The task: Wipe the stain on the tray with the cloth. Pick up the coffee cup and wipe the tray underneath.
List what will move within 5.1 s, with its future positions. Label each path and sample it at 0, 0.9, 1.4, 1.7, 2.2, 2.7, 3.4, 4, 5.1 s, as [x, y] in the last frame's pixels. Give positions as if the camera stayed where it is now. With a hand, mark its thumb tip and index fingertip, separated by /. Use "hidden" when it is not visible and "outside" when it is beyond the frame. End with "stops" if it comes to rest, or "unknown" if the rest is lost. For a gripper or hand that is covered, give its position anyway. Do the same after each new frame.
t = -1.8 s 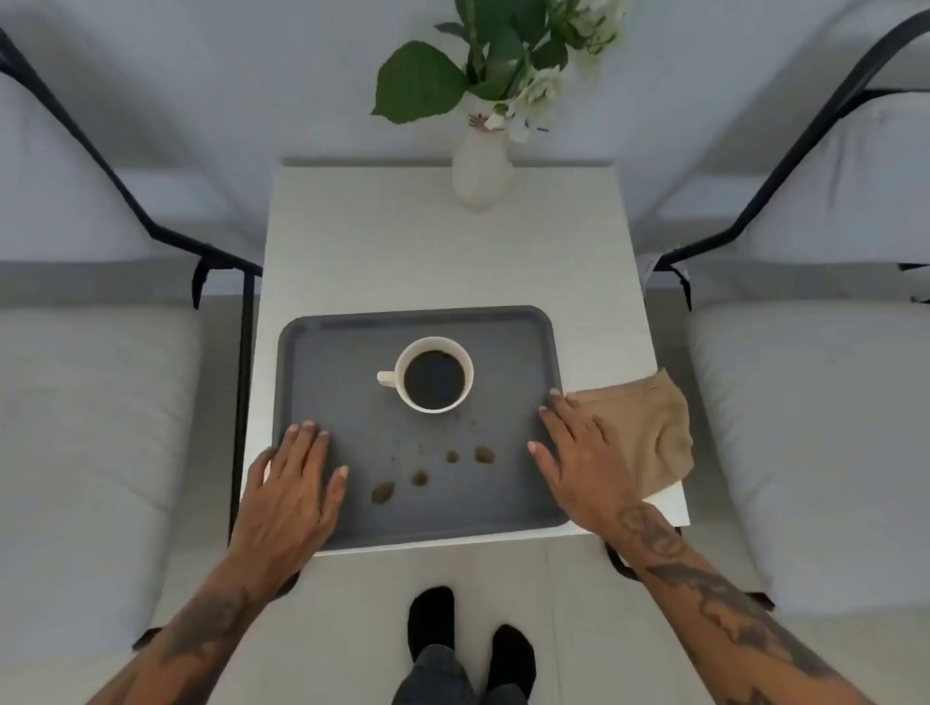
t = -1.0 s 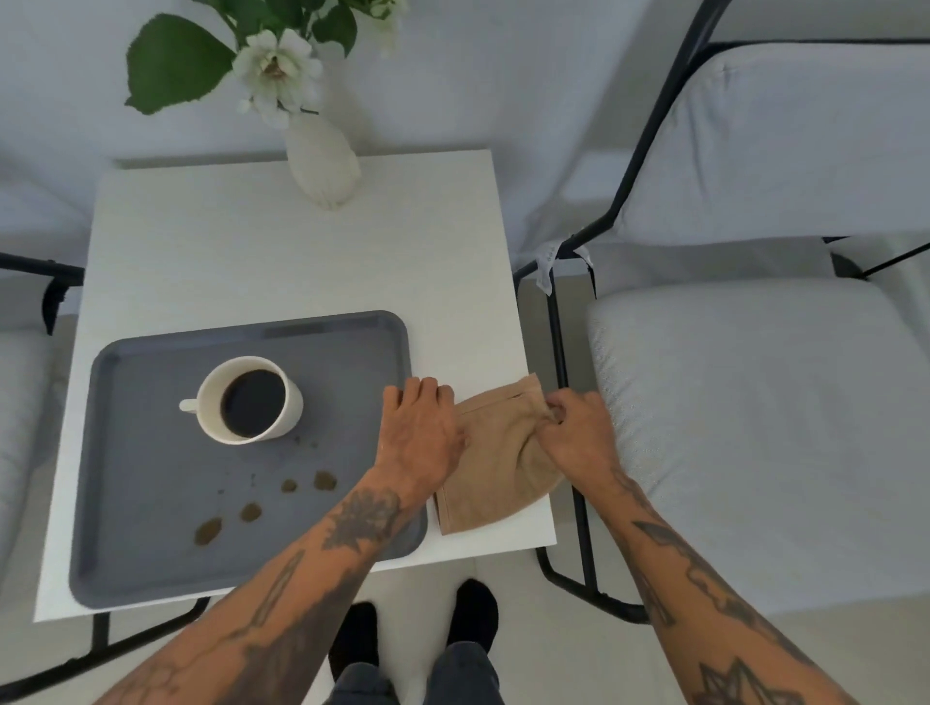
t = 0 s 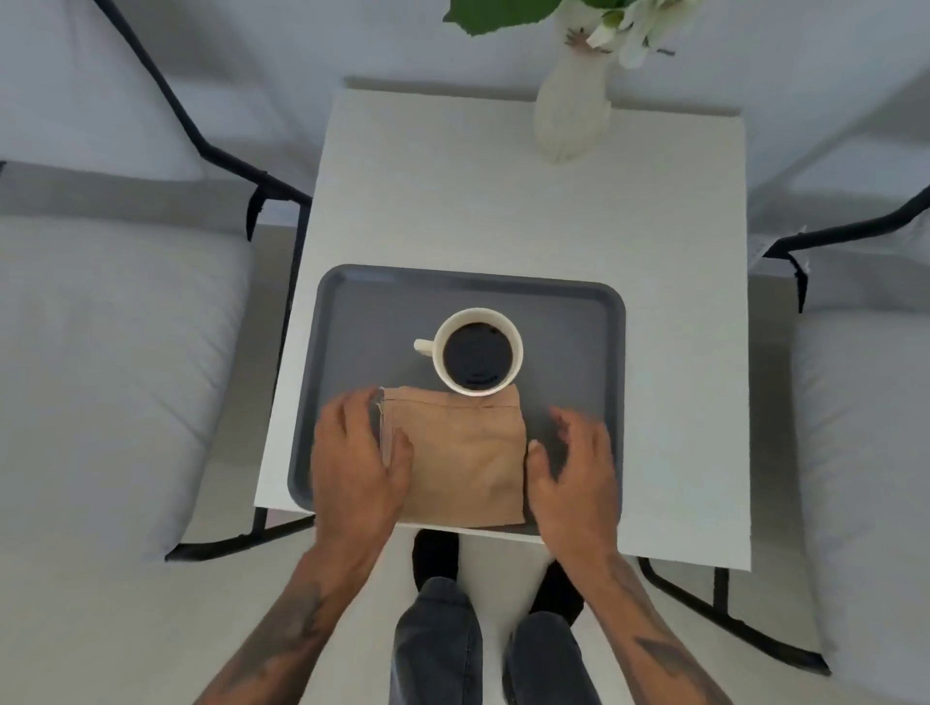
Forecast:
tan cloth: [453, 456] [537, 454] [353, 443] [467, 453] [486, 464] [360, 409] [420, 441] [418, 412] [407, 413]
cream coffee cup: [477, 352] [477, 352] [477, 352] [477, 352] [477, 352] [477, 352] [507, 348] [585, 298] [429, 397]
left hand: [403, 421]/[371, 392] [565, 469]/[533, 414] [374, 464]/[336, 415] [499, 472]/[460, 420] [504, 490]/[488, 434] [385, 419]/[356, 369] [481, 470]/[433, 413] [458, 439]/[429, 377] [441, 469]/[385, 395]
right hand: [536, 443]/[551, 413] [616, 423]/[621, 393] [610, 423]/[618, 391] [613, 420]/[620, 393] [614, 419]/[621, 391] [614, 420]/[623, 391] [479, 388]/[515, 292] [550, 353]/[594, 238] [398, 439]/[438, 342]

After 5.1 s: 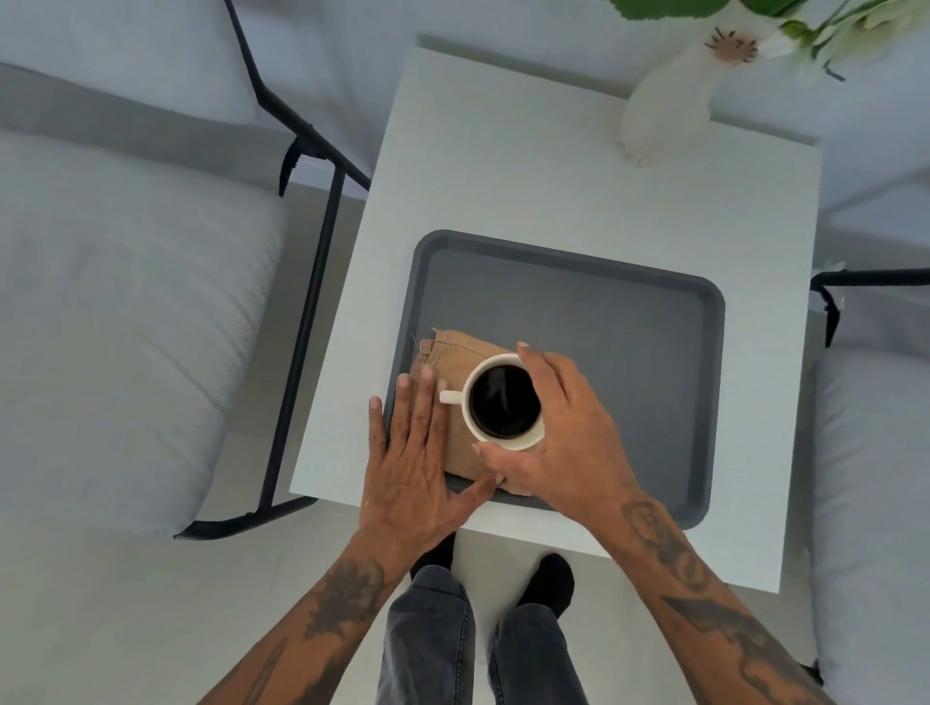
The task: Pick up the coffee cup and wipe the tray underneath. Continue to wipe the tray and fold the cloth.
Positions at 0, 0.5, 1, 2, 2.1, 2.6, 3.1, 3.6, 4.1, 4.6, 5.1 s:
tan cloth: [465, 411] [478, 412] [478, 412] [478, 412] [478, 412] [480, 407] [635, 379] [629, 397] [860, 611] [786, 545] [758, 495]
cream coffee cup: [504, 401] [508, 401] [510, 403] [473, 264] stops
left hand: [500, 474]/[441, 389] [505, 456]/[497, 349] [504, 458]/[500, 357] [468, 310]/[448, 212] [461, 322]/[419, 220] [405, 385]/[388, 363] [407, 386]/[387, 365] [400, 383]/[381, 366] [922, 667]/[768, 539] [782, 510]/[789, 488] [735, 476]/[742, 441]
right hand: [476, 444]/[522, 345] [522, 447]/[545, 362] [525, 447]/[545, 365] [484, 307]/[508, 219] [484, 309]/[518, 222] [428, 435]/[423, 387] [608, 398]/[610, 354] [592, 438]/[592, 399] outside [846, 537]/[838, 509] [756, 485]/[786, 440]

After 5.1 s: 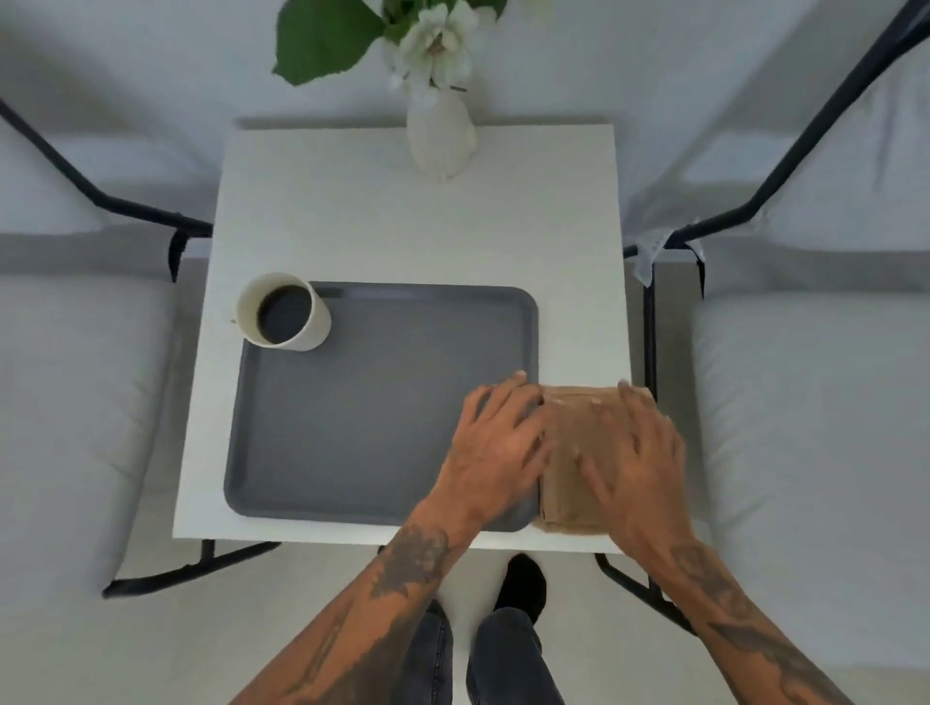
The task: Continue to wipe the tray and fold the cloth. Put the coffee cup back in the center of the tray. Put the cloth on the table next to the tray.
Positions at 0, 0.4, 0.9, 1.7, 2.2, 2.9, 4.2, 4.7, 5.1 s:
tan cloth: [589, 458] [586, 448] [586, 448] [586, 448] [586, 448] [586, 448] [320, 297] [281, 319] [530, 312]
cream coffee cup: [283, 313] [278, 311] [294, 311] [390, 413] stops
left hand: [544, 444]/[545, 410] [242, 340]/[202, 266] [261, 352]/[254, 268] [363, 469]/[369, 368] [356, 473]/[353, 373] [287, 459]/[229, 405] [286, 453]/[292, 383] [277, 456]/[292, 380] [283, 451]/[293, 380]
right hand: [576, 449]/[608, 399] [267, 335]/[289, 271] [272, 347]/[286, 267] [387, 464]/[405, 373] [395, 460]/[430, 370] [383, 490]/[430, 411] [349, 300]/[340, 284] [294, 313]/[280, 300] [511, 302]/[525, 284]

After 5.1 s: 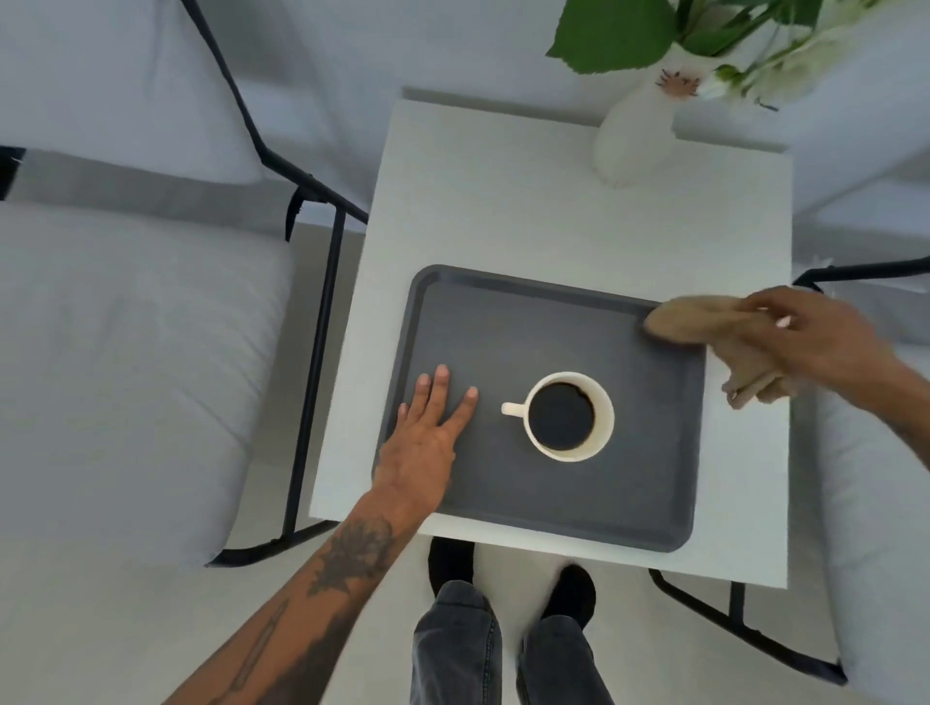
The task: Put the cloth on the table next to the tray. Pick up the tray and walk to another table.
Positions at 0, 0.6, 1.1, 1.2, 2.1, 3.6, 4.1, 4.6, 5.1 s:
tan cloth: [727, 342] [800, 421] [778, 467] [778, 467] [778, 467] hidden hidden hidden hidden
cream coffee cup: [568, 416] [568, 416] [568, 416] [568, 416] outside hidden hidden hidden hidden
gray tray: [543, 406] [543, 406] [543, 406] [544, 405] [675, 302] hidden hidden hidden hidden
left hand: [438, 445]/[466, 375] [449, 453]/[468, 387] [430, 408]/[418, 351] [429, 410]/[423, 351] outside unknown
right hand: [729, 330]/[732, 313] [737, 447]/[753, 428] [675, 443]/[689, 413] [666, 440]/[687, 407] outside unknown

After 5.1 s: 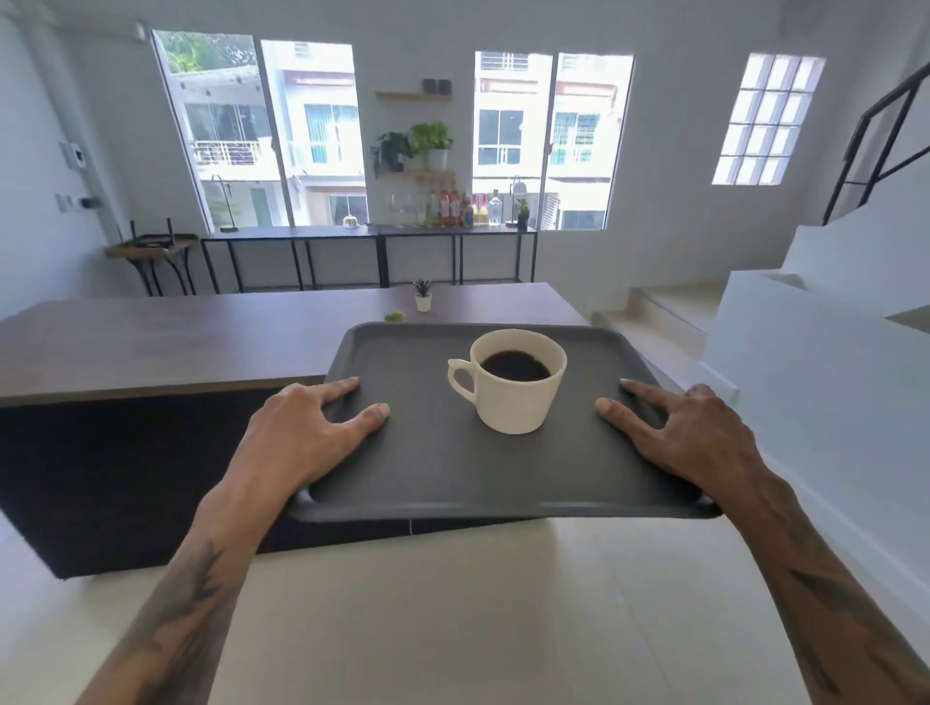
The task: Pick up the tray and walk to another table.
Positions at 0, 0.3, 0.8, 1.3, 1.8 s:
cream coffee cup: [516, 379] [508, 313] [506, 297] [483, 318] [479, 323]
gray tray: [497, 422] [497, 338] [503, 310] [481, 328] [479, 333]
left hand: [389, 405]/[362, 377] [429, 328]/[404, 316] [457, 306]/[438, 300] [444, 320]/[427, 319] [442, 329]/[427, 336]
right hand: [607, 401]/[624, 373] [565, 321]/[579, 310] [543, 297]/[553, 290] [513, 316]/[522, 313] [509, 321]/[518, 316]

